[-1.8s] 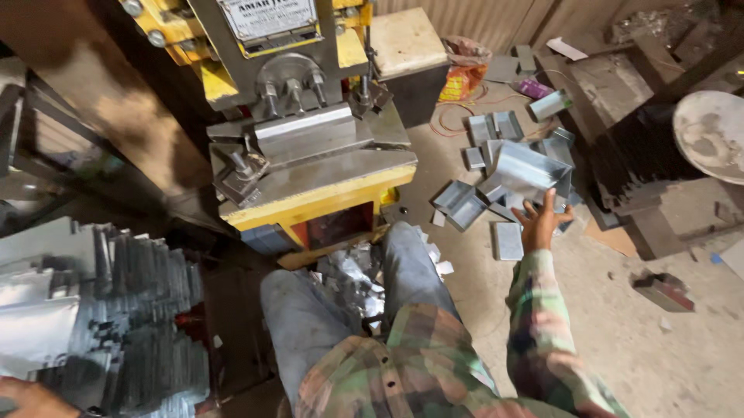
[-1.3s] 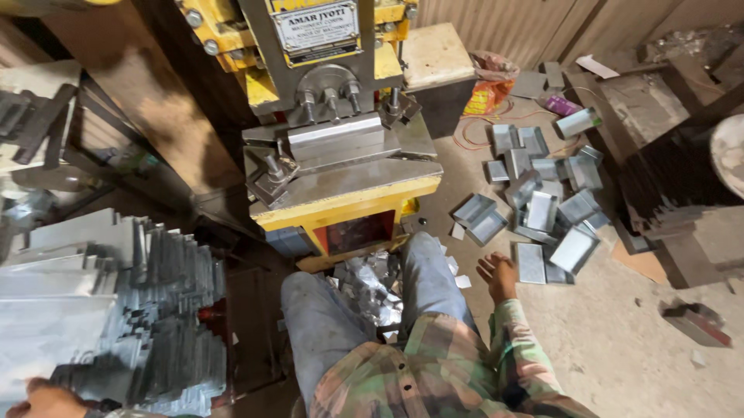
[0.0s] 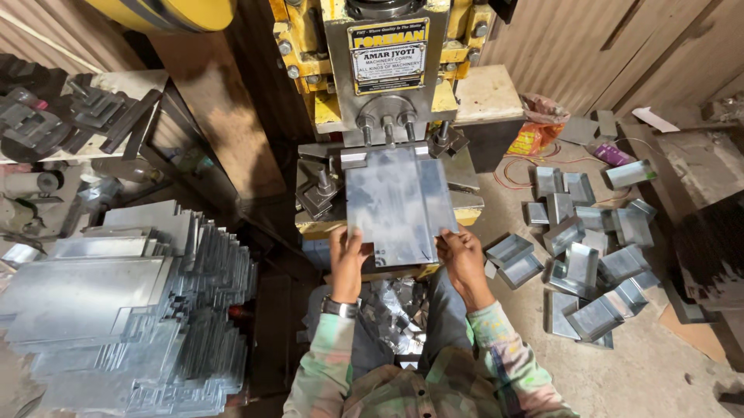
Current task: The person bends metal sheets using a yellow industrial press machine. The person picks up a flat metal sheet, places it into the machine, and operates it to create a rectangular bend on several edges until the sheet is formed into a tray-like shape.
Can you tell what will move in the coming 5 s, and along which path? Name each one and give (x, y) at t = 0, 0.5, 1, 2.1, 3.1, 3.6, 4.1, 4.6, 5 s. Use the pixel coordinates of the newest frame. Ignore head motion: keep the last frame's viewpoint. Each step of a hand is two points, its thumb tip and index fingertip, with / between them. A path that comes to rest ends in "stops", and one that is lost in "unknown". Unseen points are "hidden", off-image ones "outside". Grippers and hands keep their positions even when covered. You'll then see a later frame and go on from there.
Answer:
notched galvanized metal sheet: (399, 207) (407, 228) (402, 197) (401, 163) (387, 197) (396, 184) (401, 149) (402, 172) (431, 181)
left hand: (356, 233)/(350, 232) (375, 253)/(375, 236) (361, 227)/(371, 221) (369, 232)/(395, 210) (333, 224)/(352, 216) (340, 218)/(355, 218) (328, 219)/(365, 209) (325, 234)/(345, 222) (320, 254)/(337, 242)
right hand: (445, 232)/(439, 225) (447, 264)/(443, 258) (445, 213)/(441, 210) (482, 186)/(429, 193) (451, 220)/(437, 207) (464, 196)/(441, 191) (480, 184)/(435, 189) (462, 191)/(452, 187) (464, 215)/(462, 215)

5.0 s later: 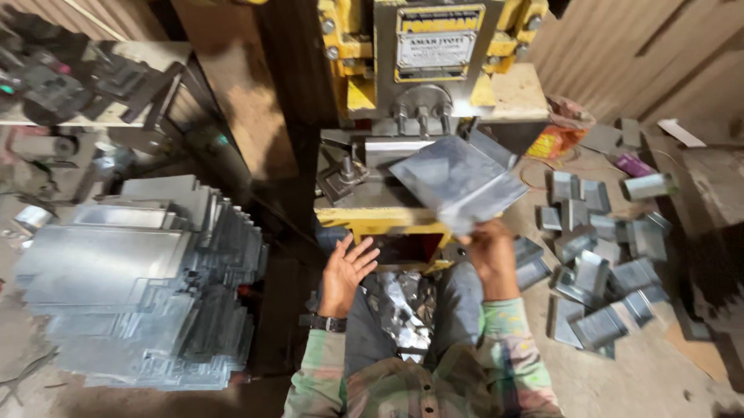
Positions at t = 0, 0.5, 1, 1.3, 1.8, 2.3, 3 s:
notched galvanized metal sheet: (457, 180) (422, 170) (416, 170) (425, 160) (421, 171) (433, 202) (416, 163)
left hand: (337, 243)/(354, 233) (352, 256)/(365, 241) (362, 258)/(375, 247) (357, 245)/(376, 235) (348, 192)/(393, 190) (395, 206)/(404, 208) (372, 194)/(367, 189)
right hand: (487, 218)/(485, 218) (424, 201)/(415, 208) (435, 193)/(409, 193) (441, 200)/(410, 196) (432, 188)/(426, 195) (488, 186)/(457, 190) (457, 191)/(459, 183)

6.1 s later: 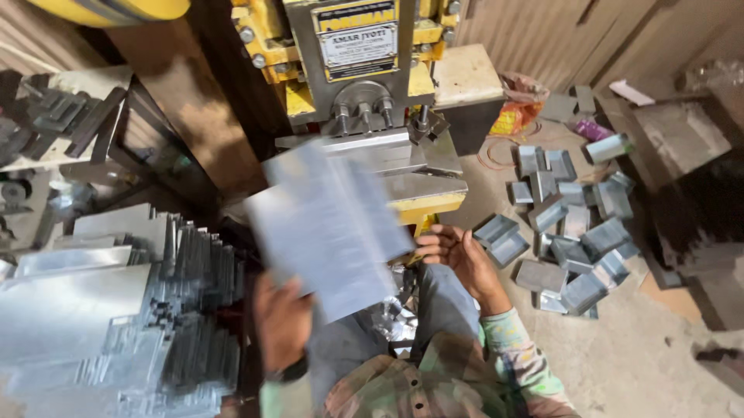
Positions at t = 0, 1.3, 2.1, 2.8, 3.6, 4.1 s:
notched galvanized metal sheet: (329, 230) (368, 179) (414, 223) (363, 168) (372, 166) (365, 173)
left hand: (285, 288)/(276, 273) (314, 210)/(340, 202) (345, 193)/(363, 196) (311, 198)/(331, 192) (299, 210)/(341, 202) (303, 225)/(331, 215)
right hand: (470, 229)/(440, 225) (440, 168)/(404, 175) (471, 216)/(452, 190) (429, 175)/(400, 172) (426, 165)/(414, 163) (377, 197)/(375, 207)

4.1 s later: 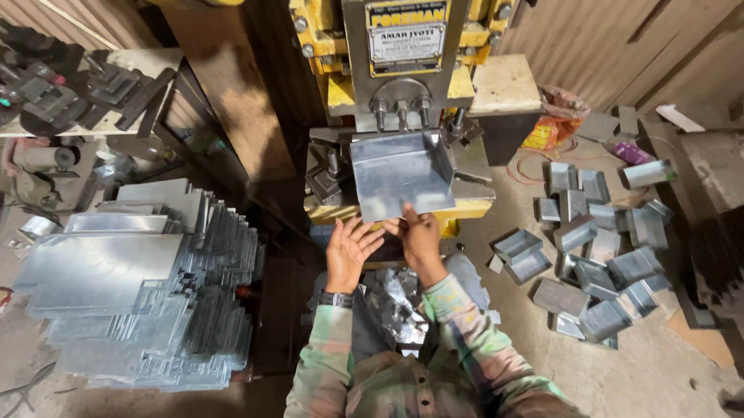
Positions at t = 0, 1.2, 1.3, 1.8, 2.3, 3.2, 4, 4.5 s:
notched galvanized metal sheet: (402, 176) (405, 164) (392, 189) (410, 177) (399, 155) (403, 149) (574, 241) (569, 244)
notched galvanized metal sheet: (96, 272) (96, 272) (96, 272) (96, 272) (96, 272) (96, 272) (157, 253) (130, 263)
left hand: (335, 220)/(362, 214) (333, 200)/(369, 199) (330, 194)/(368, 194) (382, 196)/(381, 195) (362, 185)/(353, 178) (363, 177)/(350, 168) (162, 284)/(161, 283) unknown
right hand: (410, 202)/(406, 211) (416, 183)/(408, 186) (426, 195)/(420, 197) (470, 187)/(446, 179) (437, 183)/(441, 168) (442, 173)/(452, 160) (611, 269)/(630, 280) (530, 266)/(527, 260)

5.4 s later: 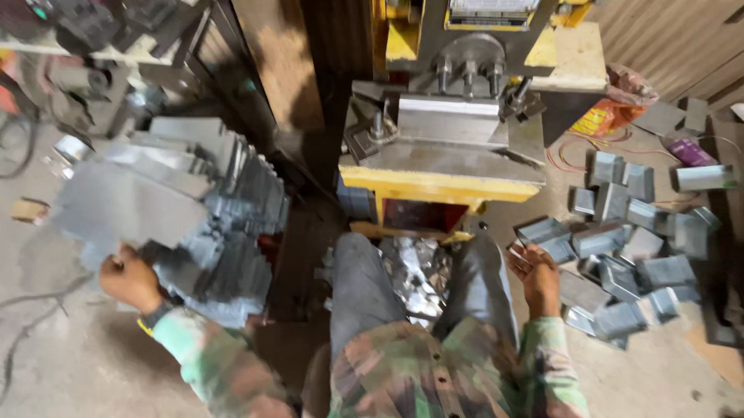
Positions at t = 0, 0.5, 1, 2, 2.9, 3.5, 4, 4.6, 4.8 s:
notched galvanized metal sheet: (126, 207) (377, 188) (471, 165) (476, 145) (471, 140) (471, 142) (474, 141) stops
left hand: (126, 244)/(134, 261) (317, 244)/(318, 238) (409, 186)/(416, 185) (465, 193)/(469, 173) (421, 170)/(423, 178) (378, 166)/(430, 165) (388, 171)/(434, 170) (387, 202)/(416, 199) (388, 209)/(416, 207)
right hand: (531, 249)/(527, 245) (499, 235)/(472, 221) (510, 193)/(500, 184) (562, 165)/(503, 163) (510, 170)/(503, 164) (550, 155)/(502, 150) (525, 158)/(519, 155) (457, 169)/(449, 181) (457, 166)/(447, 178)

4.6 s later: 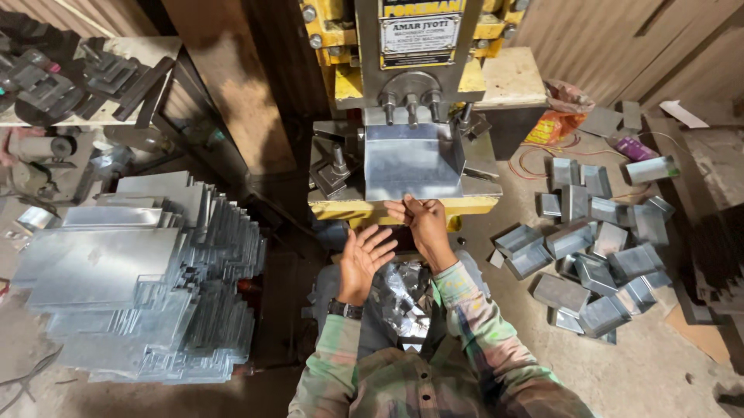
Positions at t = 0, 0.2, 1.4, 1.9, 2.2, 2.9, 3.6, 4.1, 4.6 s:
notched galvanized metal sheet: (413, 161) (415, 162) (409, 188) (423, 194) (410, 149) (408, 146) (413, 158) (462, 206) (537, 286)
left hand: (348, 232)/(378, 225) (351, 238)/(379, 233) (325, 199)/(374, 198) (378, 197)/(384, 198) (388, 167)/(386, 167) (366, 171)/(359, 170) (368, 179)/(360, 154) (433, 254)/(433, 251) (259, 249)/(240, 248)
right hand: (409, 193)/(403, 204) (409, 190)/(402, 202) (446, 194)/(446, 211) (498, 184)/(460, 189) (453, 172)/(449, 161) (453, 168)/(454, 167) (465, 170)/(473, 135) (507, 242)/(525, 201) (562, 301)/(561, 284)

